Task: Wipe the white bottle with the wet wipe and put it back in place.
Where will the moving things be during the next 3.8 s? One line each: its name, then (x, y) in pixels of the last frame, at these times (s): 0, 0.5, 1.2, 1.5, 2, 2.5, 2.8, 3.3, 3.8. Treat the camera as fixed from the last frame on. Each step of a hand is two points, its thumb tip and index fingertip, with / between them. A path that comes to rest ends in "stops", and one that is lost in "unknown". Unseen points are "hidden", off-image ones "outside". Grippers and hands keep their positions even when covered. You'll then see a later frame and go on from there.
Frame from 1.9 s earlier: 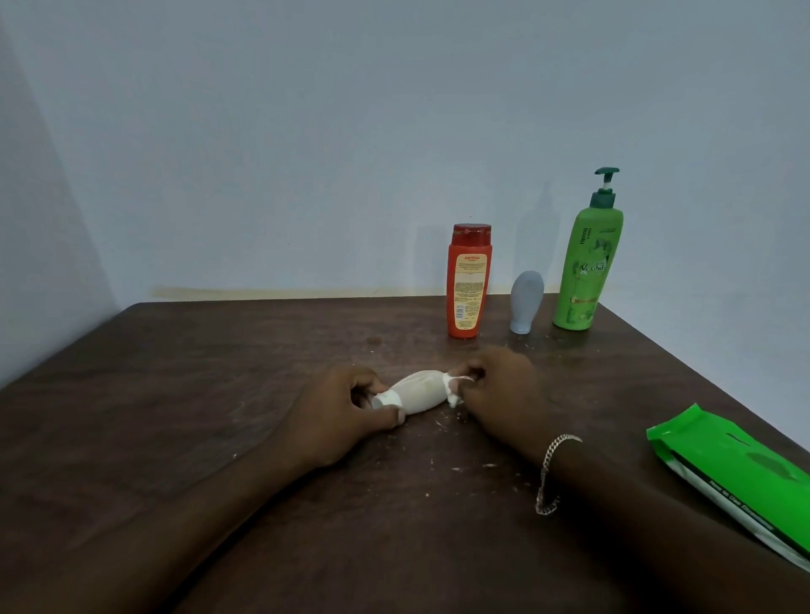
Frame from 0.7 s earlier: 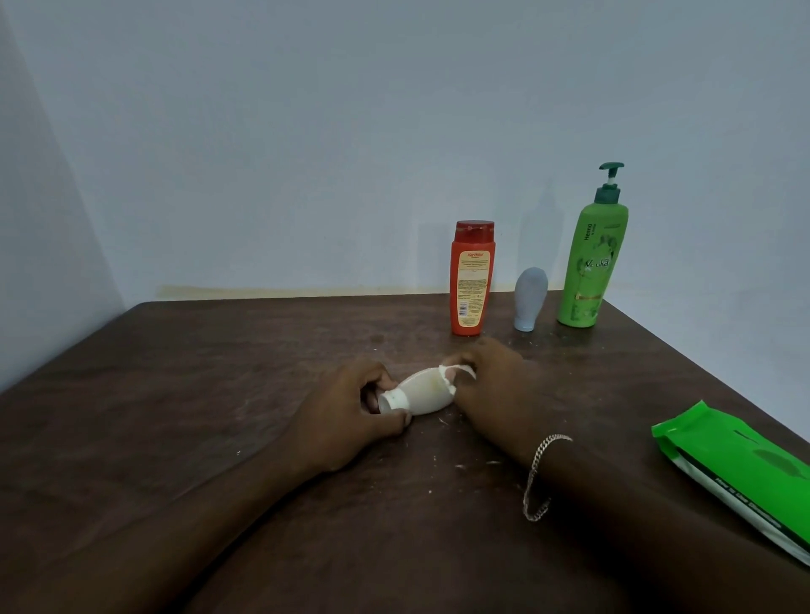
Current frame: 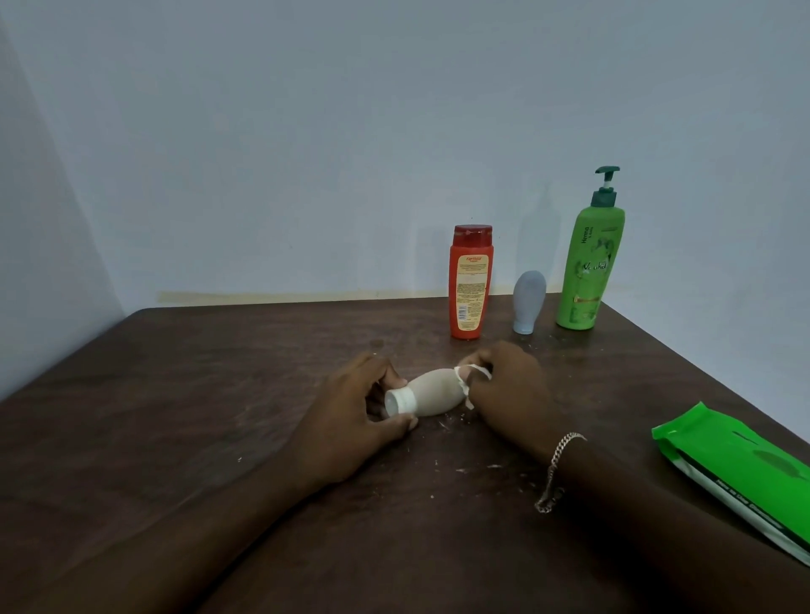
small white bottle: (429, 394) (411, 396) (409, 397) (420, 390) (416, 392) (415, 397) (416, 396) (415, 397) (421, 395)
white wet wipe: (467, 379) (417, 383) (424, 381) (461, 375) (458, 375) (455, 381) (455, 384) (440, 390) (460, 388)
left hand: (415, 421)/(400, 394) (413, 419)/(393, 393) (406, 419)/(392, 397) (401, 416)/(392, 392) (402, 398)/(389, 393) (410, 413)/(395, 398) (411, 415)/(397, 395) (414, 415)/(400, 398) (414, 421)/(390, 402)
right hand: (467, 369)/(458, 368) (417, 387)/(413, 367) (419, 382)/(415, 367) (459, 365)/(449, 365) (455, 365)/(442, 361) (452, 377)/(442, 370) (448, 378)/(440, 365) (432, 386)/(424, 369) (462, 375)/(453, 369)

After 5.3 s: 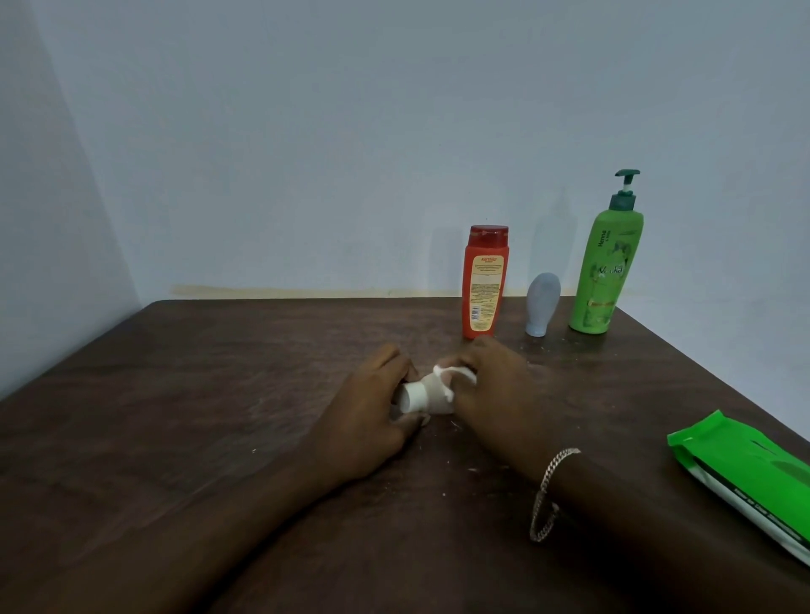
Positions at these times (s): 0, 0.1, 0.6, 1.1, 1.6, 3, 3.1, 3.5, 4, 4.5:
small white bottle: (432, 394) (440, 392) (426, 394) (433, 381) (428, 383) (430, 329) (434, 328) (406, 367) (389, 371) (406, 389)
white wet wipe: (447, 376) (474, 378) (443, 379) (465, 369) (449, 373) (443, 356) (433, 366) (453, 353) (443, 368) (426, 381)
left hand: (428, 416)/(416, 393) (431, 416)/(419, 394) (436, 417)/(420, 393) (421, 388)/(419, 359) (424, 404)/(415, 378) (407, 365)/(404, 347) (410, 363)/(406, 348) (393, 350)/(394, 340) (427, 372)/(411, 379) (412, 404)/(406, 377)
right hand: (446, 371)/(440, 360) (474, 367)/(463, 366) (435, 373)/(433, 367) (458, 365)/(450, 352) (446, 366)/(435, 349) (455, 357)/(450, 347) (442, 367)/(435, 359) (465, 357)/(457, 345) (448, 358)/(440, 336) (430, 385)/(424, 374)

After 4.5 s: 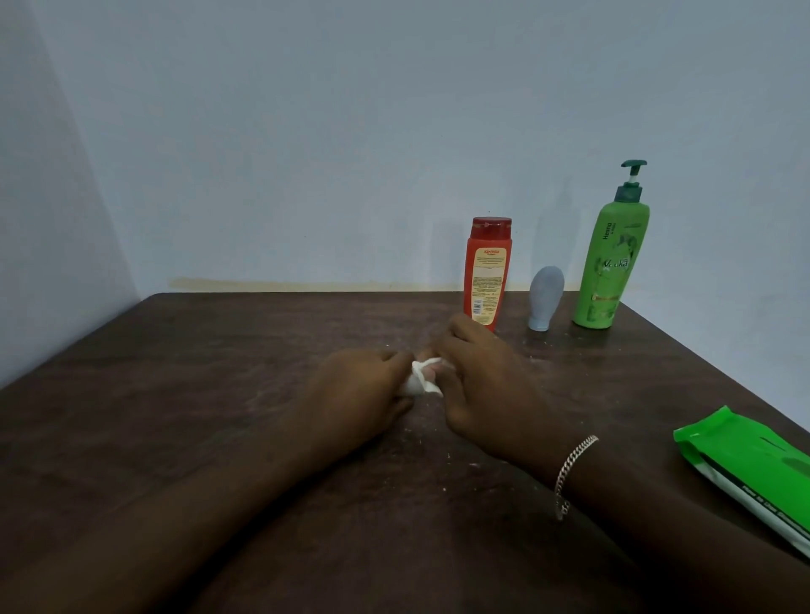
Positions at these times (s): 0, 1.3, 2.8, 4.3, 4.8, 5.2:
small white bottle: (406, 384) (380, 362) (403, 383) (407, 381) (385, 349) (422, 305)
white wet wipe: (427, 375) (435, 366) (443, 361) (443, 364) (509, 344) (527, 338)
left hand: (413, 398)/(406, 371) (399, 378)/(390, 368) (411, 405)/(417, 390) (427, 403)/(428, 386) (381, 360)/(376, 348) (417, 313)/(404, 286)
right hand: (431, 379)/(425, 368) (440, 355)/(436, 340) (455, 354)/(445, 342) (442, 355)/(442, 353) (512, 332)/(515, 341) (516, 337)/(518, 326)

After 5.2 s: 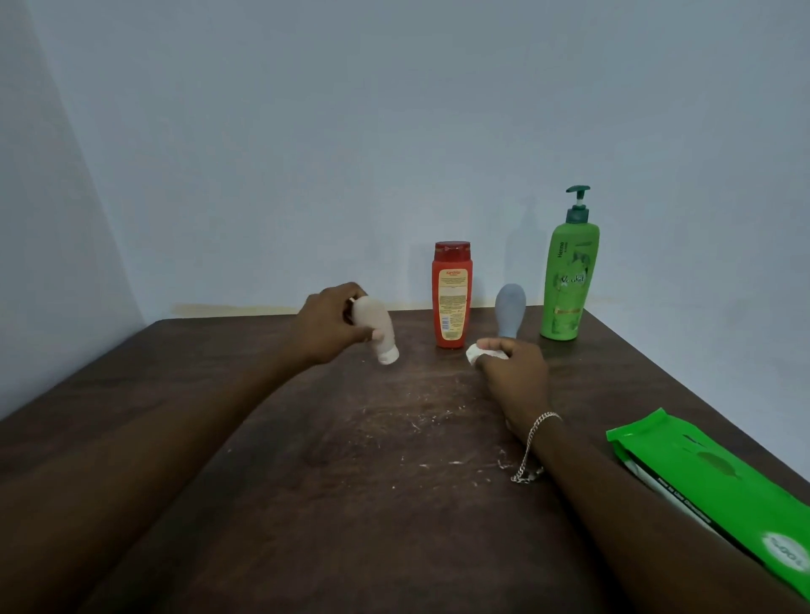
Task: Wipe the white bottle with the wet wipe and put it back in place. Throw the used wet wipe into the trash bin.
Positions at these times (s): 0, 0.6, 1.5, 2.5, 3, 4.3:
small white bottle: (376, 328) (397, 318) hidden (507, 428) hidden hidden
white wet wipe: (482, 354) (484, 357) (452, 338) outside outside hidden
left hand: (380, 334)/(368, 310) (397, 319)/(396, 297) (438, 318)/(422, 302) outside outside outside
right hand: (471, 353)/(474, 344) (478, 357)/(480, 344) (457, 338)/(458, 323) outside outside outside

